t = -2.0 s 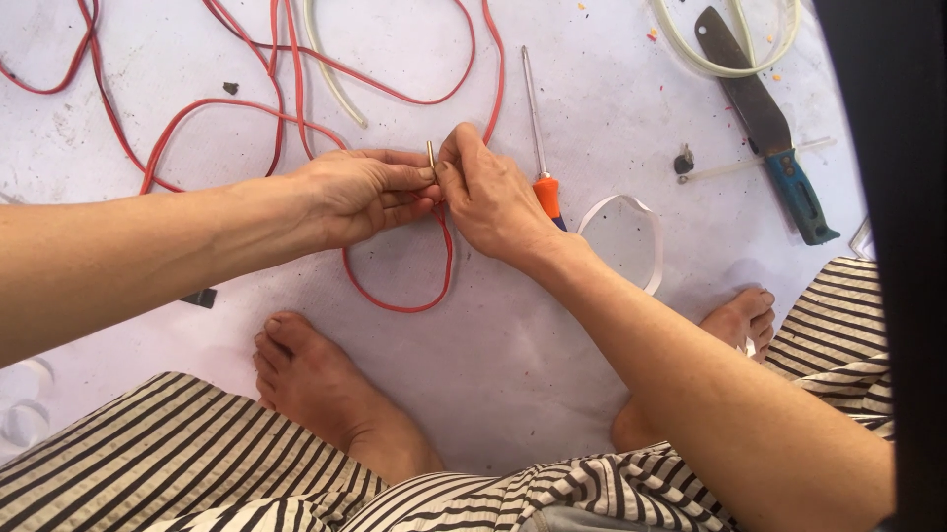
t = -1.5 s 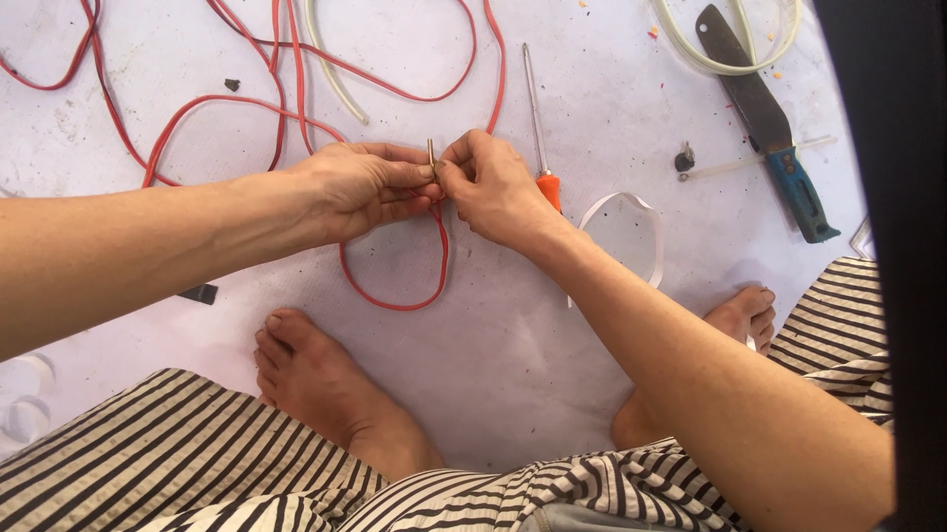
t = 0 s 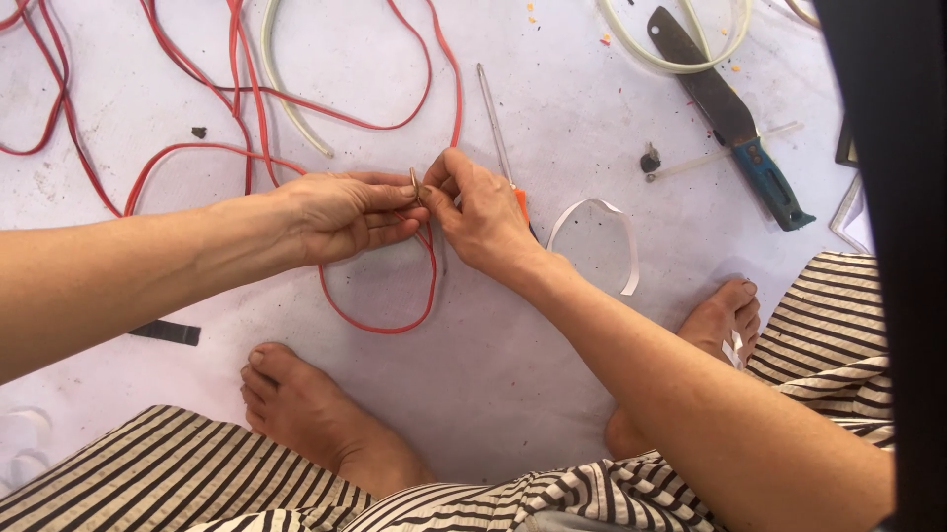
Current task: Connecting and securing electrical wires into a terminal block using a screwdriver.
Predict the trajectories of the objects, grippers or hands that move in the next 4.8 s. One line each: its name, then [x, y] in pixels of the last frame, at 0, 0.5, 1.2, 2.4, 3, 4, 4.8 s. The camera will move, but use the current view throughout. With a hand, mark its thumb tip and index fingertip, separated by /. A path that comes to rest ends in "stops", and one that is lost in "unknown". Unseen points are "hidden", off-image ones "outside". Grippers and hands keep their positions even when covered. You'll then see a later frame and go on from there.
right hand: [423, 189]/[424, 188] [424, 192]/[427, 193] [424, 202]/[423, 196] [423, 190]/[428, 217] [419, 199]/[420, 205] stops

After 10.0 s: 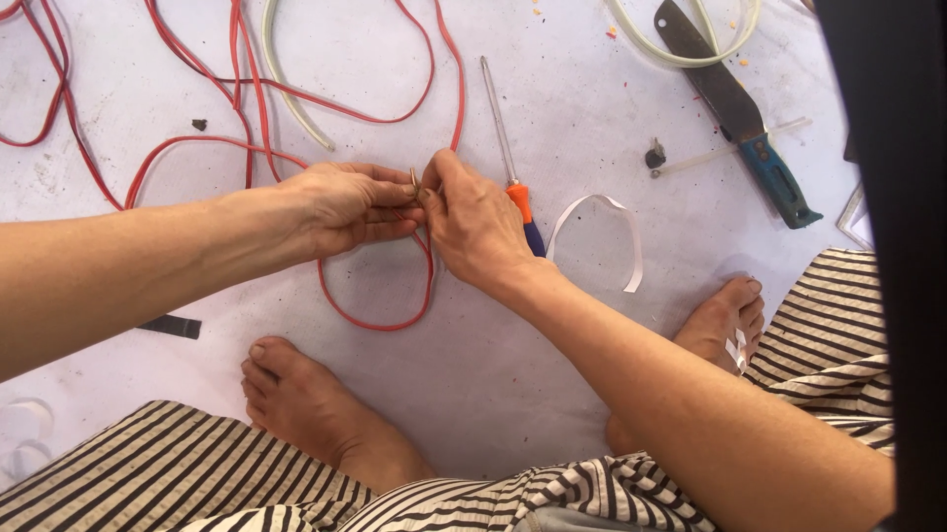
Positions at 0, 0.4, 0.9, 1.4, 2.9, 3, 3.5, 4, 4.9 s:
right hand: [427, 192]/[429, 194] [426, 195]/[436, 206] [419, 199]/[425, 206] [421, 197]/[431, 195] [416, 194]/[427, 187] [416, 189]/[432, 183] [412, 180]/[430, 184] [419, 187]/[439, 193] [429, 174]/[430, 184]

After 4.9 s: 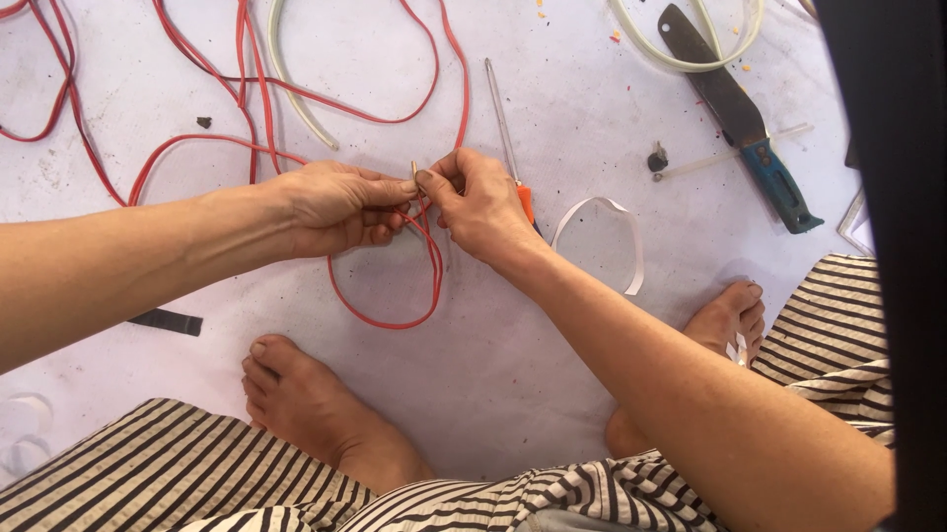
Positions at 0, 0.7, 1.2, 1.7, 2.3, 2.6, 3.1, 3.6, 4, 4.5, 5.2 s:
brass plug pin with screw terminal: [414, 174] [412, 173] [424, 182] [410, 173] [409, 180] [414, 180] [421, 177] [416, 180] [426, 175] [399, 147] [396, 156]
left hand: [411, 186]/[412, 197] [405, 186]/[405, 195] [425, 195]/[420, 203] [408, 179]/[406, 192] [404, 195]/[404, 200] [420, 195]/[411, 200] [421, 191]/[416, 194] [416, 198]/[411, 201] [426, 191]/[422, 198] [403, 149]/[401, 162] [400, 151]/[398, 171]
right hand: [428, 175]/[430, 185] [423, 179]/[419, 180] [436, 185]/[441, 200] [425, 177]/[421, 176] [421, 187]/[427, 206] [433, 190]/[431, 216] [434, 191]/[438, 212] [430, 184]/[433, 212] [430, 179]/[441, 203] [418, 190]/[424, 206] [415, 185]/[416, 186]

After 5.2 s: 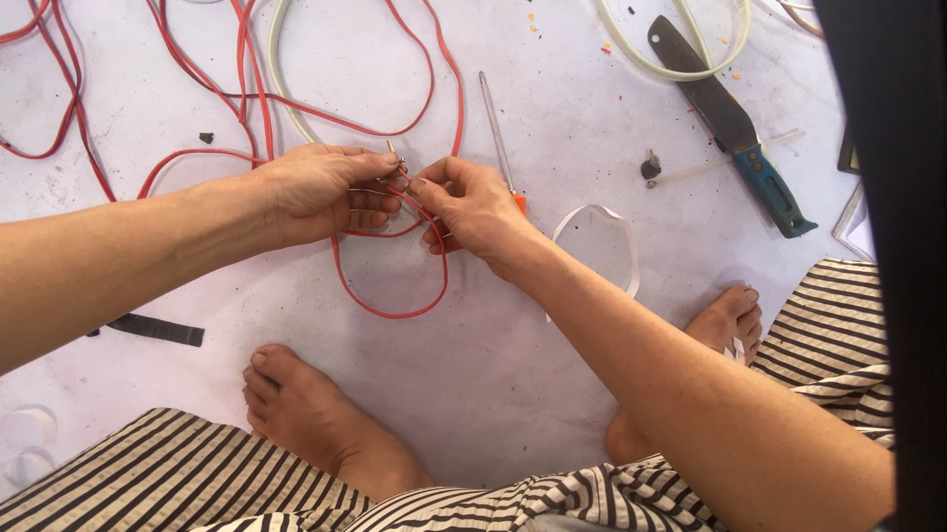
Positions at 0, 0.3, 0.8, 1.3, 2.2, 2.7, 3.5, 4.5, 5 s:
red electrical cable: [444, 259] [433, 262] [422, 268] [418, 265] [427, 260] [421, 266] [426, 270] [431, 259] [425, 260]
brass plug pin with screw terminal: [395, 155] [406, 158] [407, 160] [423, 166] [431, 167] [418, 171] [422, 170] [428, 159] [417, 163]
left hand: [399, 150]/[397, 171] [409, 157]/[407, 173] [408, 158]/[400, 168] [420, 178]/[411, 176] [427, 177]/[420, 179] [414, 177]/[407, 189] [418, 177]/[411, 185] [424, 167]/[418, 169] [417, 172]/[408, 183]
right hand: [414, 185]/[415, 185] [410, 184]/[415, 195] [399, 193]/[416, 211] [432, 169]/[428, 194] [433, 177]/[439, 193] [426, 168]/[431, 189] [428, 176]/[430, 202] [430, 164]/[435, 186] [427, 157]/[433, 176]

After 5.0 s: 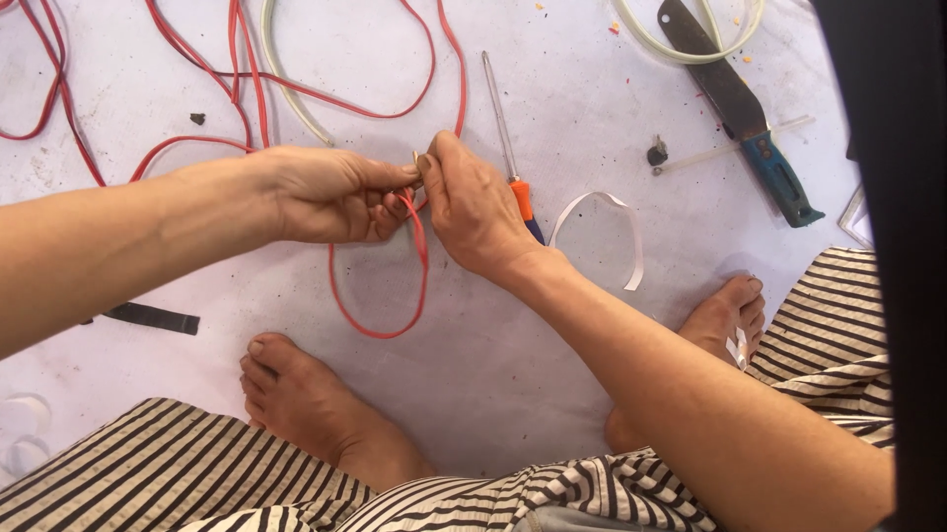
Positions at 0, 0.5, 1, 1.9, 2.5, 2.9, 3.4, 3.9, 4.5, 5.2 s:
red electrical cable: [425, 260] [426, 263] [430, 265] [427, 261] [442, 241] [441, 242] [445, 242] [445, 231] [459, 206] [461, 203]
brass plug pin with screw terminal: [416, 163] [433, 169] [416, 168] [416, 160] [407, 123] [392, 148] [393, 139] [381, 120] [449, 96] [436, 74]
brass plug pin: hidden [388, 168] hidden hidden hidden [386, 113] [383, 98] [386, 78] [368, 43] [398, 87]
left hand: [416, 172]/[407, 183] [426, 176]/[421, 177] [414, 180]/[411, 189] [412, 167]/[407, 177] [404, 124]/[404, 135] [386, 119]/[385, 131] [378, 108]/[388, 119] [383, 87]/[393, 94] [366, 58]/[379, 65] [388, 90]/[393, 89]
right hand: [427, 156]/[433, 176] [433, 184]/[446, 198] [428, 160]/[432, 189] [426, 167]/[428, 187] [457, 146]/[450, 134] [411, 164]/[417, 178] [411, 173]/[418, 172] [422, 139]/[410, 157] [460, 111]/[442, 129] [450, 93]/[432, 110]

